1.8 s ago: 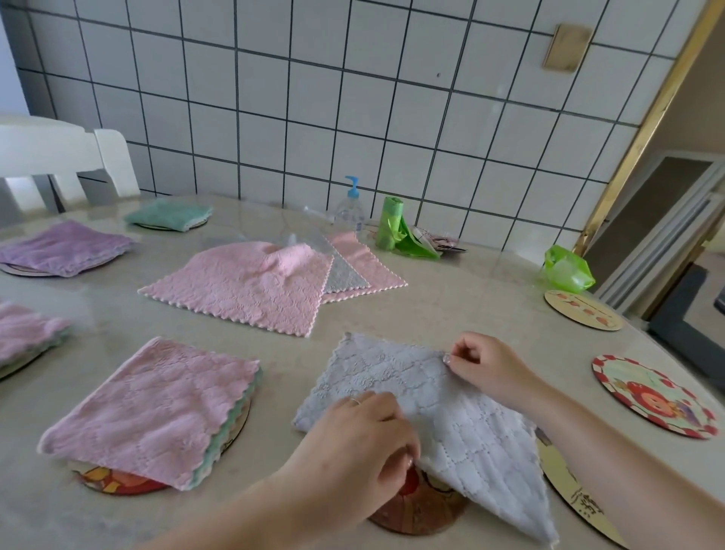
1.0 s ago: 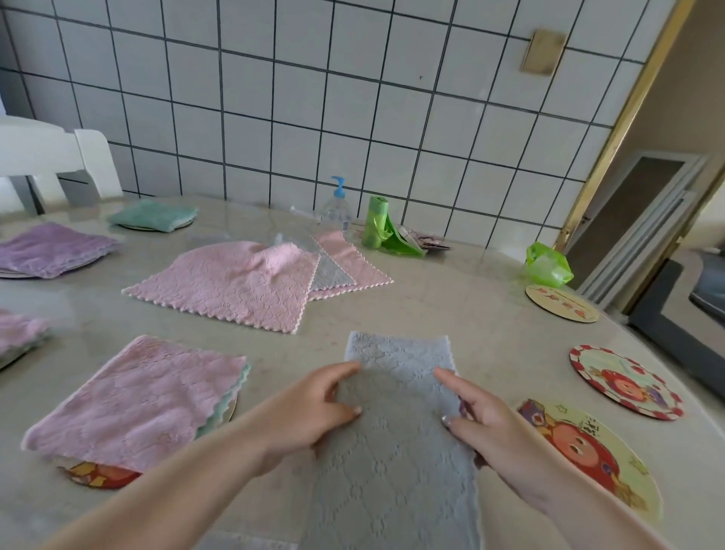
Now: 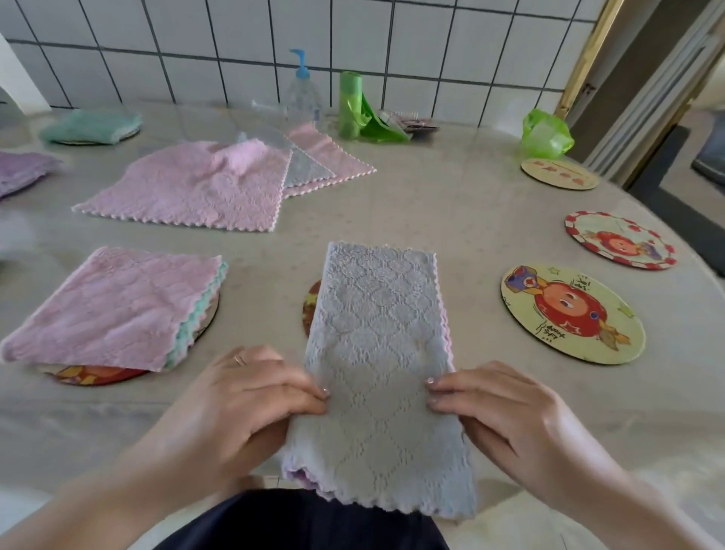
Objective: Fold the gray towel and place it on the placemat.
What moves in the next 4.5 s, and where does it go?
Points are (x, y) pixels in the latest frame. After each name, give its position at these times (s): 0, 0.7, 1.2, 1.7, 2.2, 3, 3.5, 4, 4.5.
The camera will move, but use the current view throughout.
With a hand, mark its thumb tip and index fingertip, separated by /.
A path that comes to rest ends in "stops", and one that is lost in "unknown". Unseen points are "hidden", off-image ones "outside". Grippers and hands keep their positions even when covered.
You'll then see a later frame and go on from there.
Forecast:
gray towel: (379, 369) (394, 335) (390, 311) (392, 312) (386, 316) (386, 311) (386, 313) (386, 324) (388, 300)
left hand: (307, 411)/(329, 404) (342, 315)/(345, 290) (345, 284)/(345, 253) (338, 268)/(324, 214) (362, 293)/(352, 248) (332, 290)/(342, 254) (320, 290)/(332, 250) (338, 315)/(354, 274) (182, 231)/(184, 236)
right hand: (456, 408)/(429, 396) (445, 330)/(440, 348) (426, 269)/(445, 294) (429, 258)/(441, 239) (396, 290)/(400, 253) (419, 300)/(409, 263) (421, 305)/(411, 261) (398, 312)/(388, 272) (283, 248)/(275, 222)

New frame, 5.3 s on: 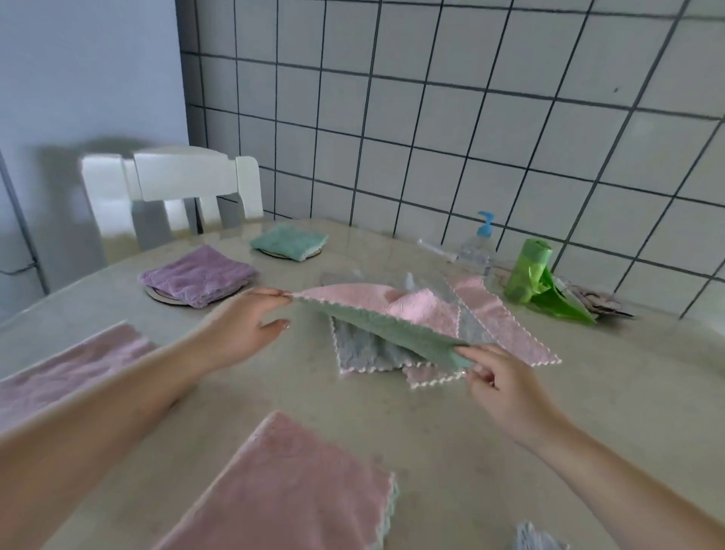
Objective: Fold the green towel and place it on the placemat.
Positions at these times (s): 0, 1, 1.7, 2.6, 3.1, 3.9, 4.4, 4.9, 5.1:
green towel with pink reverse: (383, 321) (505, 322) (509, 425) (482, 394) (484, 391) (482, 393) (473, 394) (504, 384) (488, 385)
left hand: (289, 321)/(294, 293) (362, 201)/(388, 187) (352, 356)/(380, 361) (399, 353)/(402, 316) (450, 366)/(466, 333) (422, 404)/(432, 382) (439, 422)/(449, 422) (417, 326)/(435, 334) (431, 314)/(437, 301)
right hand: (462, 372)/(449, 345) (657, 231)/(639, 220) (689, 481)/(671, 486) (562, 412)/(564, 379) (519, 378)/(522, 348) (521, 394)/(526, 366) (465, 361)/(471, 349) (508, 318)/(508, 320) (501, 325)/(507, 315)

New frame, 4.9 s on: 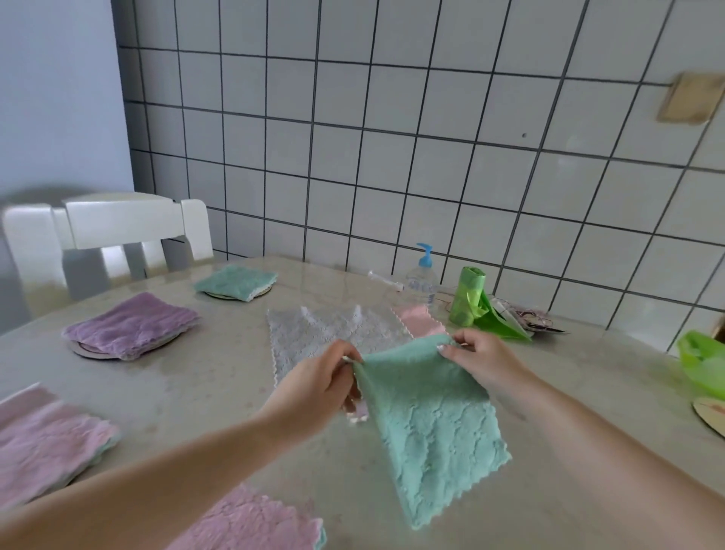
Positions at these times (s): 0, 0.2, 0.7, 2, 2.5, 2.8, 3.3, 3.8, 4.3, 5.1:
green towel with pink reverse: (428, 414) (413, 417) (382, 438) (388, 449) (395, 388) (393, 395) stops
left hand: (346, 363)/(363, 369) (358, 350)/(364, 337) (365, 404)/(350, 347) (322, 450)/(359, 448) (360, 363)/(361, 374) (366, 367)/(358, 360) (367, 376)/(356, 353) (370, 375)/(362, 353) (381, 381)/(363, 354) (378, 373)/(362, 350)
right hand: (434, 347)/(434, 349) (426, 355)/(433, 344) (419, 415)/(419, 368) (451, 503)/(412, 489) (438, 381)/(445, 402) (437, 375)/(436, 400) (427, 386)/(428, 408) (433, 384)/(432, 382) (426, 391)/(425, 375) (422, 386)/(440, 373)

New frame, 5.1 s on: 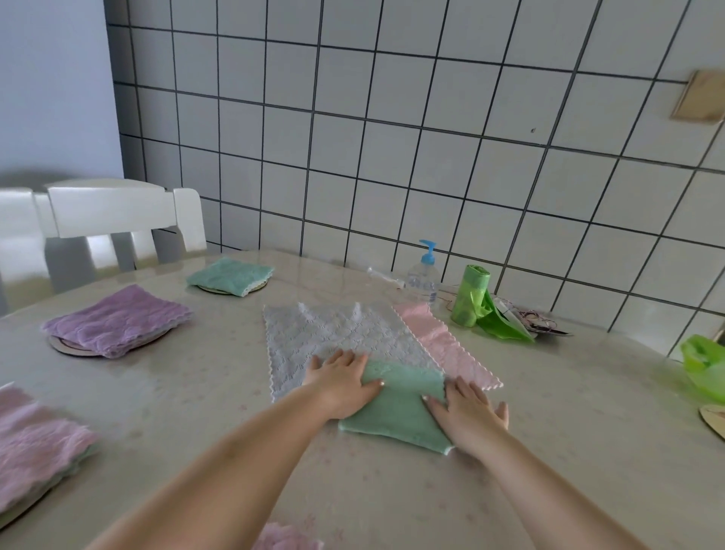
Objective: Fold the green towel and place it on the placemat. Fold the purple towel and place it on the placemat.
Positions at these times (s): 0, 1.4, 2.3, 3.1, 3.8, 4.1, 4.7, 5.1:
purple towel with gray reverse: (338, 336) (338, 336) (338, 336) (338, 336) (349, 348) (361, 338) (412, 308) (432, 369)
left hand: (380, 376)/(363, 350) outside outside (524, 542)/(512, 501) (305, 418)/(318, 394) (296, 339)/(302, 338) (305, 167)/(316, 156) (366, 235)/(369, 240)
right hand: (426, 390)/(444, 376) outside outside outside/(562, 541) (400, 408)/(399, 393) (411, 374)/(411, 362) (570, 218)/(583, 191) (580, 293)/(584, 300)

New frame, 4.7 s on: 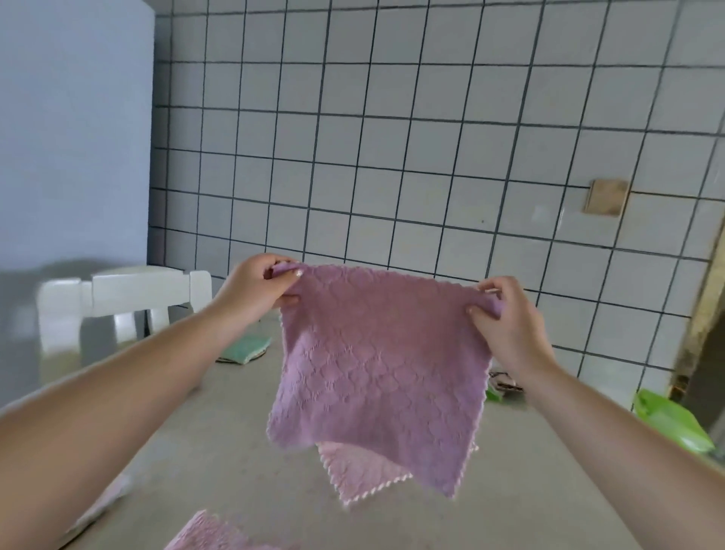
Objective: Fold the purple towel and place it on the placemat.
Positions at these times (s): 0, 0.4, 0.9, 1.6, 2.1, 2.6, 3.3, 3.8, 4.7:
purple towel with gray reverse: (383, 369) (406, 421) (460, 426) (447, 506) (442, 496) (439, 493) (442, 493) (433, 490) (443, 455)
left hand: (297, 274)/(304, 268) (340, 315)/(342, 319) (357, 377)/(364, 382) (357, 441)/(367, 434) (364, 432)/(366, 423) (392, 440)/(394, 428) (389, 501)/(377, 453) (434, 519)/(450, 517) (409, 462)/(425, 464)
right hand: (470, 302)/(474, 286) (497, 353)/(499, 358) (568, 415)/(568, 421) (536, 488)/(537, 499) (524, 469)/(521, 475) (494, 465)/(493, 447) (512, 522)/(514, 493) (455, 464)/(437, 450) (461, 416)/(463, 417)

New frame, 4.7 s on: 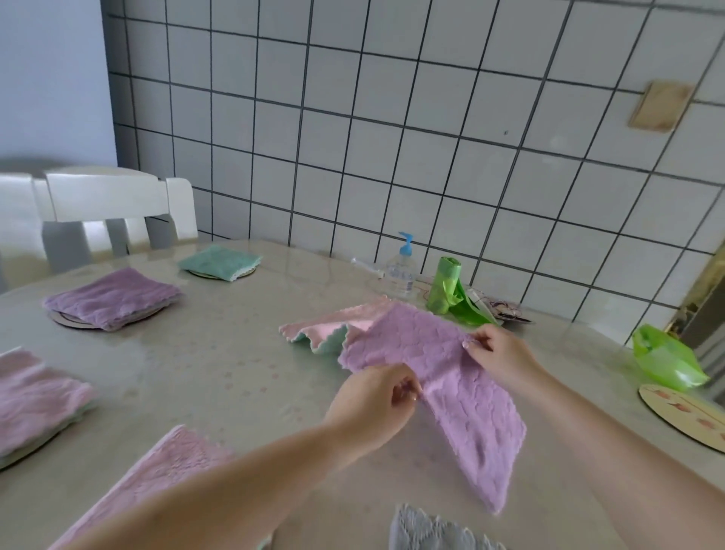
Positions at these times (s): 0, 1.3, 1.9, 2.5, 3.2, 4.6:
purple towel with gray reverse: (442, 380) (472, 451) (506, 422) (485, 452) (490, 431) (485, 441)
left hand: (406, 386)/(423, 389) (417, 416)/(438, 397) (447, 389)/(455, 407) (460, 430)/(444, 411) (435, 408)/(459, 408) (456, 416)/(446, 375)
right hand: (464, 342)/(465, 343) (539, 468)/(527, 413) (545, 446)/(528, 416) (535, 479)/(528, 477) (522, 438)/(541, 471) (520, 420)/(525, 397)

